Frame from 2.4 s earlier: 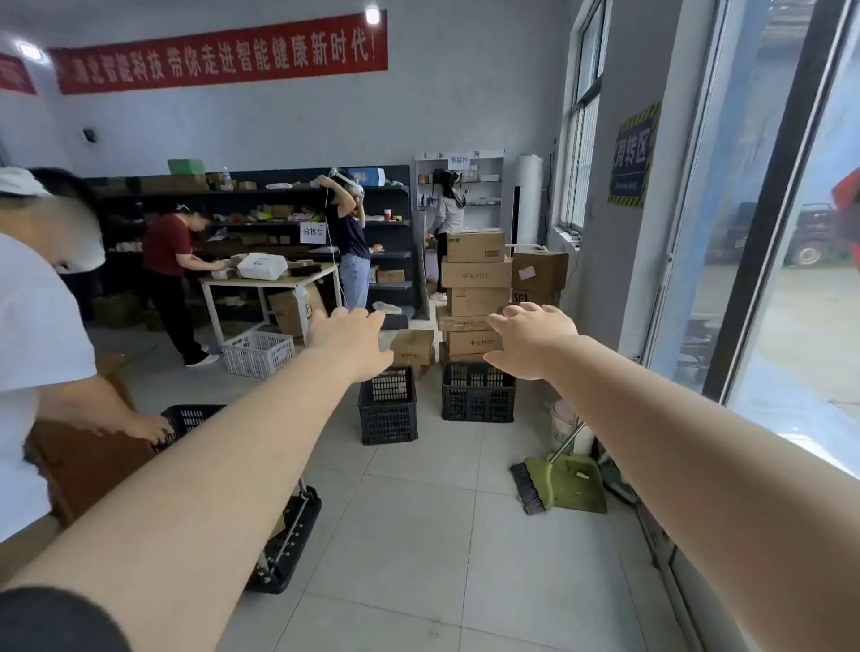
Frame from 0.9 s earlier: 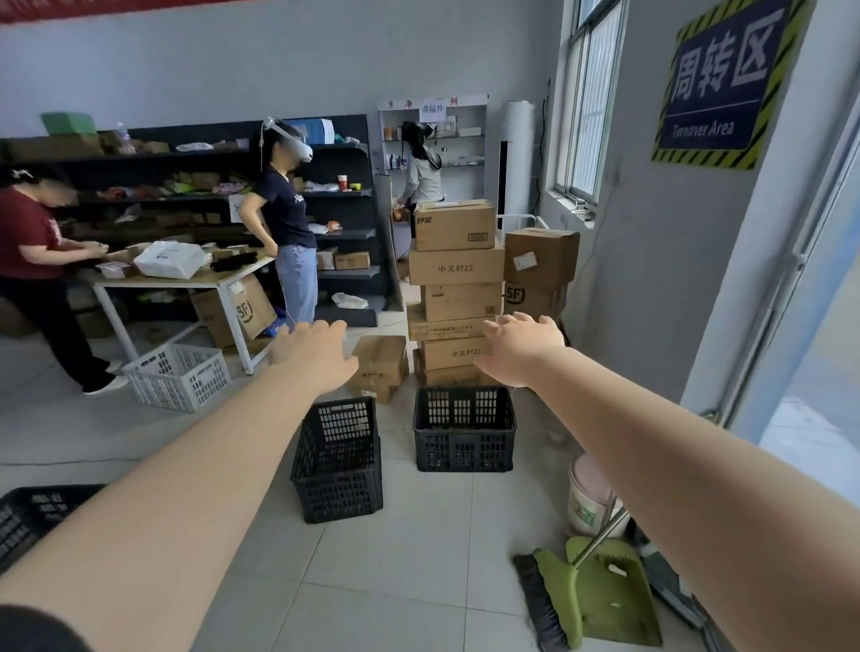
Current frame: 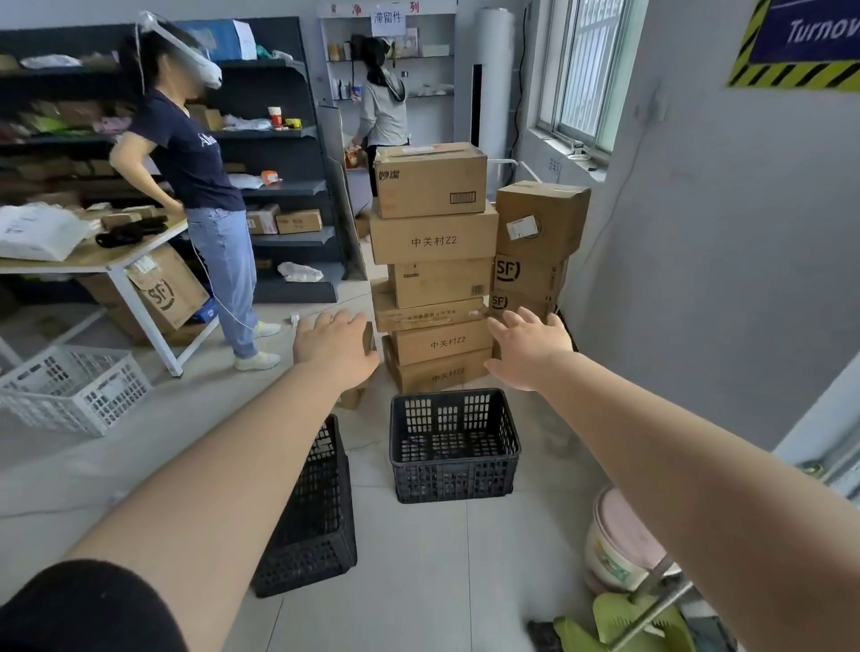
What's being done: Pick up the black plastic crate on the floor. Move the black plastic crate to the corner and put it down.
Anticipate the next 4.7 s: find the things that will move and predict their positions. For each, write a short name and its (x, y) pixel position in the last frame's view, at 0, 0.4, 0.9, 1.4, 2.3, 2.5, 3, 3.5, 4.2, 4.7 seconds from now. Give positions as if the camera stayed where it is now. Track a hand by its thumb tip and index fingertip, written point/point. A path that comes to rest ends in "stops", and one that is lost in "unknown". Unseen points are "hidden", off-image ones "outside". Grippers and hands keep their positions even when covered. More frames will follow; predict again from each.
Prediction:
black plastic crate: (454, 445) (454, 445) (454, 445) (454, 445) (454, 445) (454, 445) (455, 444) (449, 445) (462, 387) (489, 324)
left hand: (378, 346)/(362, 311) (411, 290)/(398, 264) (423, 285)/(414, 267) (412, 308)/(405, 300) (409, 426)/(400, 416) (404, 425)/(395, 420) (390, 418)/(396, 428) (387, 416)/(397, 425) (397, 344)/(403, 352) (424, 271)/(428, 282)
right hand: (486, 354)/(486, 310) (491, 296)/(489, 267) (488, 283)/(487, 265) (476, 303)/(481, 298) (482, 424)/(486, 415) (492, 425)/(497, 410) (503, 416)/(507, 420) (507, 409)/(502, 422) (533, 353)/(525, 363) (579, 298)/(567, 309)

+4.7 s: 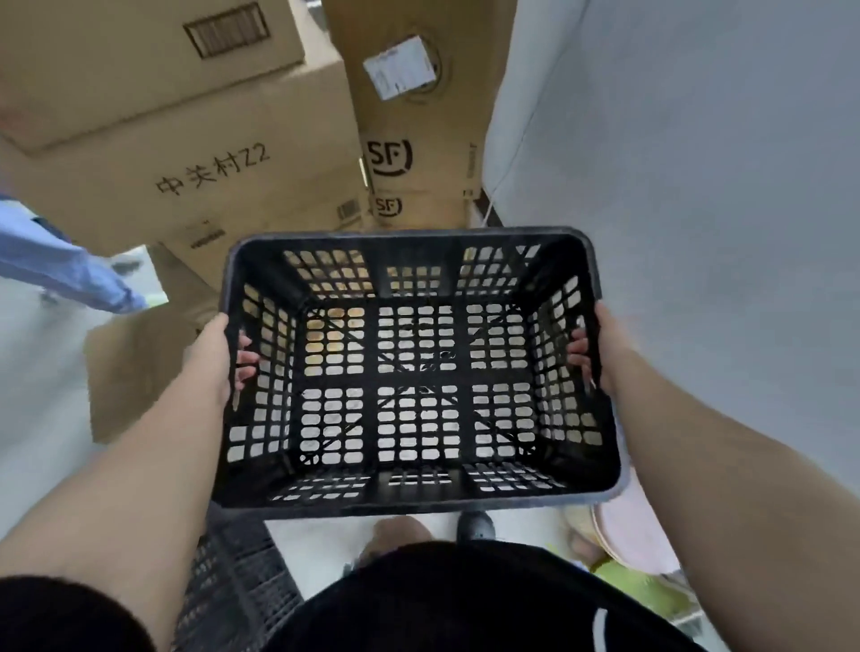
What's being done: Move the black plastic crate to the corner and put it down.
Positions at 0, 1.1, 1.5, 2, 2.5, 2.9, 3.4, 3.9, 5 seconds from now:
black plastic crate: (417, 372) (528, 534) outside outside outside hidden hidden hidden hidden
left hand: (224, 312)/(248, 341) (551, 303)/(521, 335) (732, 549)/(671, 563) outside outside unknown
right hand: (596, 301)/(576, 337) outside outside unknown

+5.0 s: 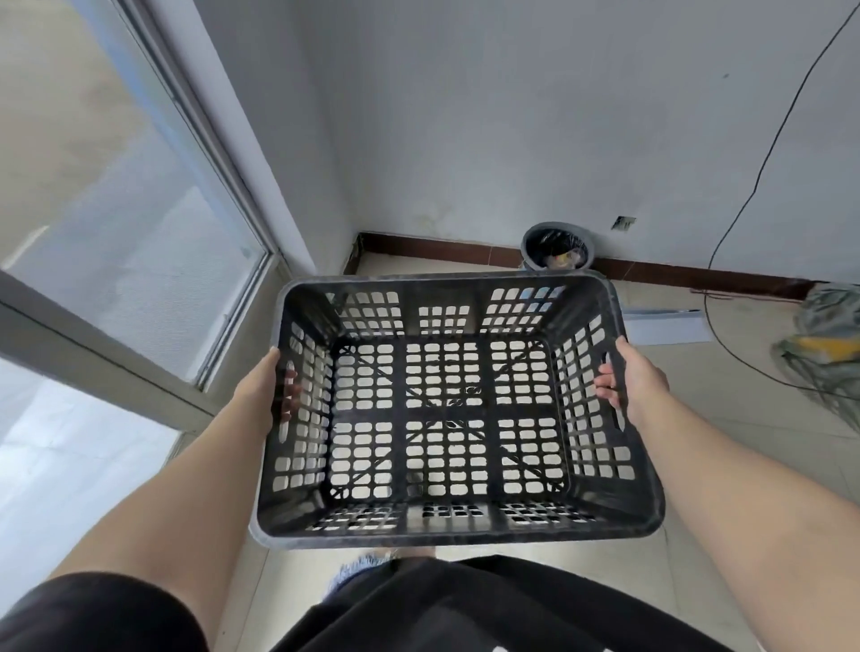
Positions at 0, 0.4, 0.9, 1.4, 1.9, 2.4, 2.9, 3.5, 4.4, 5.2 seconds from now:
black plastic crate: (453, 410) (409, 281) (411, 205) (417, 187) (417, 240) (420, 262) (419, 262) (417, 205) hidden hidden
left hand: (280, 350)/(295, 379) (283, 243)/(293, 264) (307, 178)/(312, 195) (328, 164)/(335, 179) (350, 222)/(356, 230) (365, 243)/(370, 252) (366, 246)/(371, 254) (401, 173)/(396, 166) outside outside
right hand: (614, 340)/(598, 375) (553, 244)/(540, 274) (530, 187)/(516, 210) (517, 182)/(505, 194) (493, 237)/(484, 245) (487, 259)/(478, 269) (483, 257)/(480, 270) (459, 183)/(465, 180) outside outside

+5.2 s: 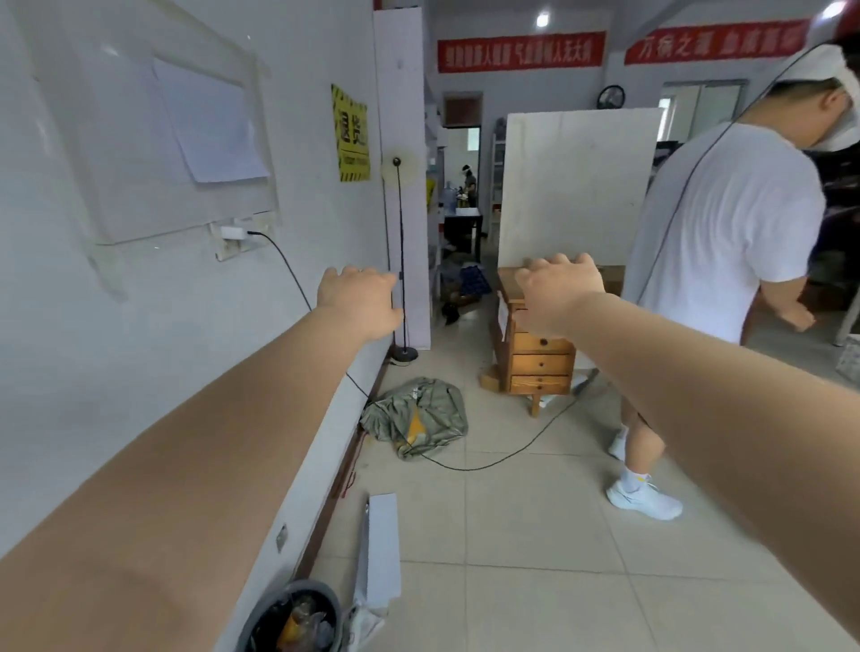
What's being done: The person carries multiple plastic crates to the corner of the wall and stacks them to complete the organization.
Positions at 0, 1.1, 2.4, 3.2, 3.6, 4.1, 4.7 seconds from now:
left hand: (394, 304)/(387, 278) outside outside outside outside outside outside
right hand: (510, 303)/(518, 275) outside outside outside outside outside outside

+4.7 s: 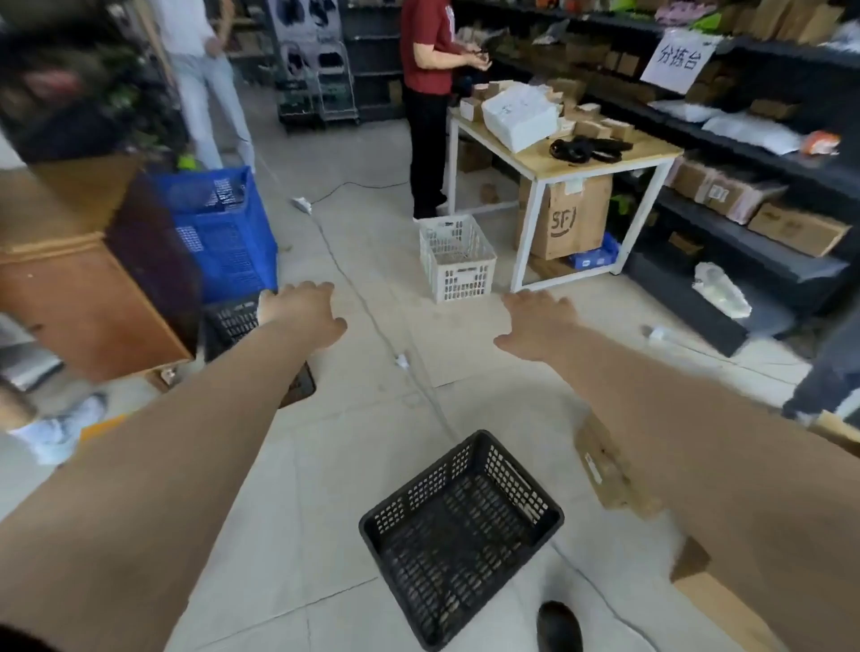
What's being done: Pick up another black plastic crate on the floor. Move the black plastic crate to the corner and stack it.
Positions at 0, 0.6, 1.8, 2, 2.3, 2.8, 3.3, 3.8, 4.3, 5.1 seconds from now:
black plastic crate: (460, 535) (460, 535) (460, 530) (458, 538) (452, 532) (367, 488) (226, 631) outside hidden hidden
left hand: (339, 314)/(326, 286) (362, 379)/(336, 371) (373, 558)/(397, 575) (361, 568)/(389, 583) (328, 569)/(362, 587) outside unknown
right hand: (497, 335)/(503, 295) (486, 334)/(474, 313) (494, 448)/(500, 478) (497, 446)/(502, 478) (496, 418)/(501, 453) (441, 311)/(455, 362) (299, 296)/(338, 370) outside outside unknown

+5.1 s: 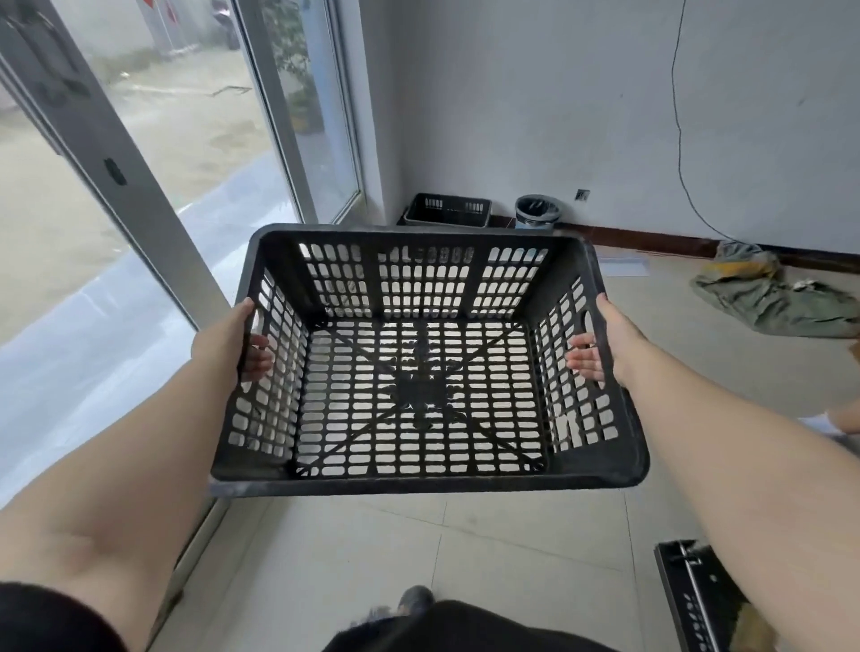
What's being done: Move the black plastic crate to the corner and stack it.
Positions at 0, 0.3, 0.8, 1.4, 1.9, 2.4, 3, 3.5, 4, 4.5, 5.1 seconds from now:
black plastic crate: (426, 362) (410, 282) (425, 204) (421, 159) (429, 137) (437, 124) (438, 127) (445, 154) (449, 171) stops
left hand: (256, 301)/(265, 346) (273, 227)/(282, 266) (321, 165)/(327, 196) (346, 127)/(349, 149) (366, 109)/(368, 125) (382, 101)/(384, 115) (394, 112)/(395, 117) (404, 142)/(406, 149) (410, 159)/(412, 166) stops
right hand: (593, 294)/(567, 349) (550, 231)/(527, 276) (525, 167)/(510, 201) (500, 131)/(490, 157) (497, 118)/(486, 140) (495, 110)/(487, 128) (488, 118)/(480, 134) (490, 146)/(483, 162) (493, 166)/(485, 181) (492, 162)/(486, 178) (491, 157)/(487, 176)

